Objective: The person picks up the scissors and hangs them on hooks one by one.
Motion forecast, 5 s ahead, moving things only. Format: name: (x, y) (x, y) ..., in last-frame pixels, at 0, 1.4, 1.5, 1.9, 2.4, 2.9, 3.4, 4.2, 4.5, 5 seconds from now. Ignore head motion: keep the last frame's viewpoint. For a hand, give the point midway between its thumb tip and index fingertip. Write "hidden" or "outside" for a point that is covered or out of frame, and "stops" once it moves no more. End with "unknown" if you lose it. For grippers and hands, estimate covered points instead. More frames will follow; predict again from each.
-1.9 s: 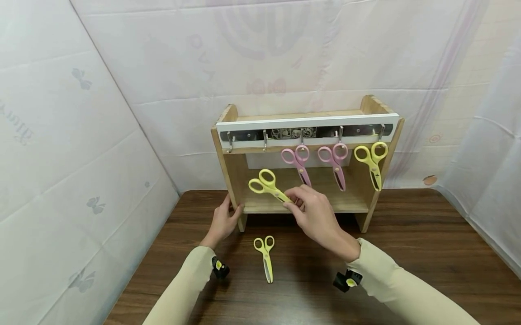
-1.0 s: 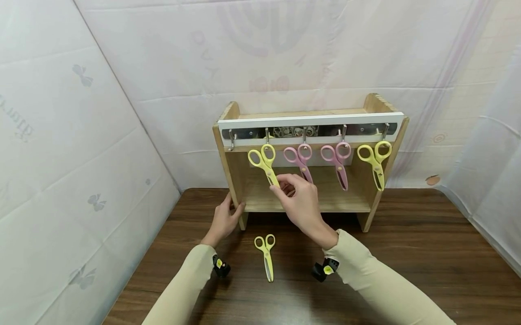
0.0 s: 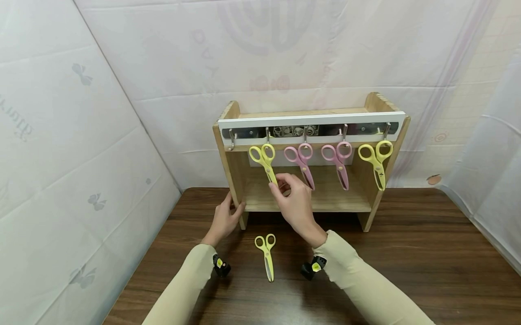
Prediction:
right hand: (265, 182) (265, 181) (265, 181) (265, 187) (263, 206) (256, 231) (252, 250) (255, 261) (262, 261) (266, 260)

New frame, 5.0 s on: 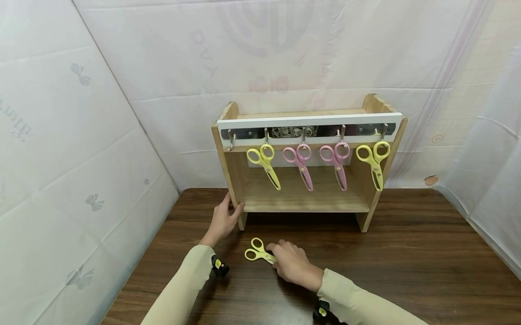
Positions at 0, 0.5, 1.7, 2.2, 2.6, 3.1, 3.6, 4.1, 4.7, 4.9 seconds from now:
yellow scissors: (262, 255) (261, 255) (265, 244) (262, 224) (252, 204) (240, 177) (236, 169) (239, 169) (234, 167) (233, 167)
right hand: (264, 260) (267, 266) (271, 245) (269, 226) (261, 207) (248, 186) (240, 181) (241, 183) (237, 189) (238, 188)

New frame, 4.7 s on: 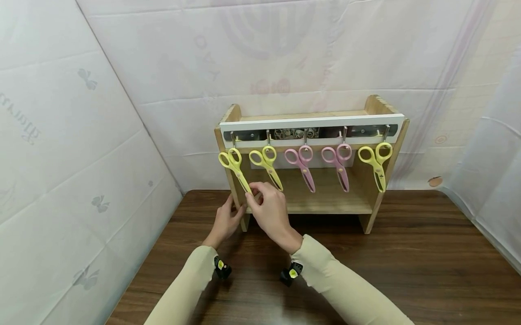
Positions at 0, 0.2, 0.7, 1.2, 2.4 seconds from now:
right hand: (240, 190) (240, 189) (242, 187) (240, 188) (246, 199)

